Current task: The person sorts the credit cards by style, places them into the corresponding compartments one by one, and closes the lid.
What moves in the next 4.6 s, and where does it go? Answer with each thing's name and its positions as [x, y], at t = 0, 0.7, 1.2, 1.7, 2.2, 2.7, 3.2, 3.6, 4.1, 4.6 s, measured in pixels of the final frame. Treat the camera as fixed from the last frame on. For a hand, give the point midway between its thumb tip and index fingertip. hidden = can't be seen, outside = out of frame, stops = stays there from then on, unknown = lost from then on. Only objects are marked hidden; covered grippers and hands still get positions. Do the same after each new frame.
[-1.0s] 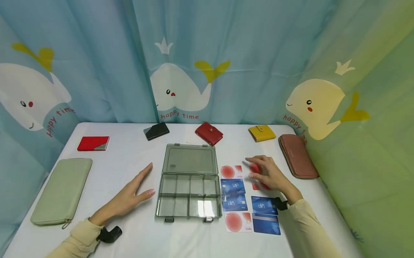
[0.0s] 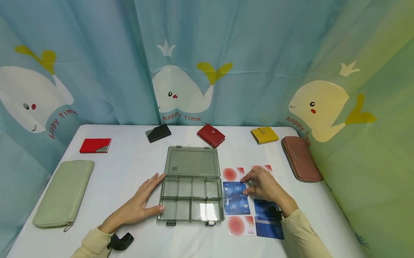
blue VIP card: [235, 190] [236, 190] [238, 182] [204, 190] [182, 202] [178, 209] stops
blue VIP card: [237, 206] [237, 206] [237, 206] [237, 206] [237, 206] [237, 206] [237, 206] [237, 207] [236, 205] [236, 184]
right hand: [249, 189] [251, 189] [253, 177] [222, 188] [199, 200] [192, 209] [232, 195] [252, 205] [251, 201] [250, 182]

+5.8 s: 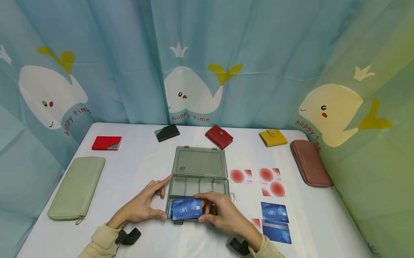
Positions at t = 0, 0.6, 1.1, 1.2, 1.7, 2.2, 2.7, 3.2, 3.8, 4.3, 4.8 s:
blue VIP card: [274, 212] [274, 212] [274, 212] [274, 212] [276, 214] [276, 210] [230, 195] [185, 210] stops
right hand: [203, 209] [200, 210] [270, 202] [283, 208] [290, 216] [290, 206] [248, 196] [200, 210] [197, 211] [253, 208] [288, 235]

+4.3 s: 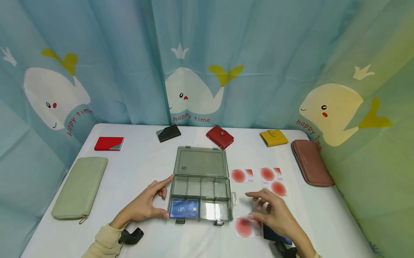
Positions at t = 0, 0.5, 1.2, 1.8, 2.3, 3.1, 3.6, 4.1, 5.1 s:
blue card with magnetic stripe: [276, 233] [277, 232] [271, 213] [213, 196] [185, 207] stops
white card with red circle: [248, 227] [248, 227] [248, 227] [248, 227] [248, 227] [248, 227] [248, 227] [248, 226] [237, 192]
right hand: [254, 207] [289, 234] [287, 210] [230, 196] [200, 205] [229, 205] [265, 226] [263, 227] [254, 191]

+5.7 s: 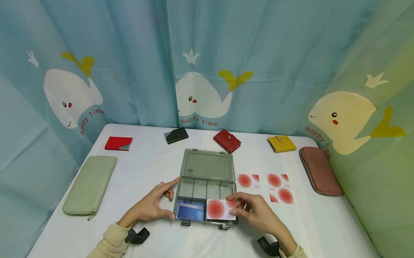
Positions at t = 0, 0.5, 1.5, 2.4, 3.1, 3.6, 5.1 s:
white card with red circle: [248, 181] [248, 181] [250, 182] [224, 212] [220, 214] [220, 214] hidden
white card with red circle: [278, 180] [278, 180] [278, 180] [278, 180] [278, 180] [279, 180] [221, 214]
right hand: [236, 207] [240, 206] [265, 181] [242, 211] [288, 177] [290, 182] [239, 206]

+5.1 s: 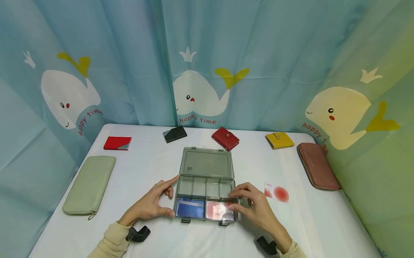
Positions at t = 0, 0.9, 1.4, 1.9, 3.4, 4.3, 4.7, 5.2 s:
white card with red circle: [277, 192] [276, 194] [274, 194] [252, 186] [220, 211] [220, 211] [220, 211] hidden
translucent gray compartment box with lid: [207, 186] [207, 186] [207, 186] [207, 186] [207, 186] [208, 186] [206, 196] [206, 197]
right hand: [238, 202] [291, 196] [290, 191] [270, 188] [257, 161] [245, 178] [245, 202] [237, 205]

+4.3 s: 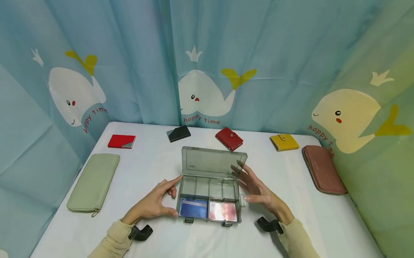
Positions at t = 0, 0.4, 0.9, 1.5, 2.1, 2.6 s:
translucent gray compartment box with lid: [211, 186] [209, 197] [209, 198] [207, 197] [204, 192] [204, 190]
right hand: [249, 180] [249, 204] [240, 207] [237, 205] [233, 200] [230, 199]

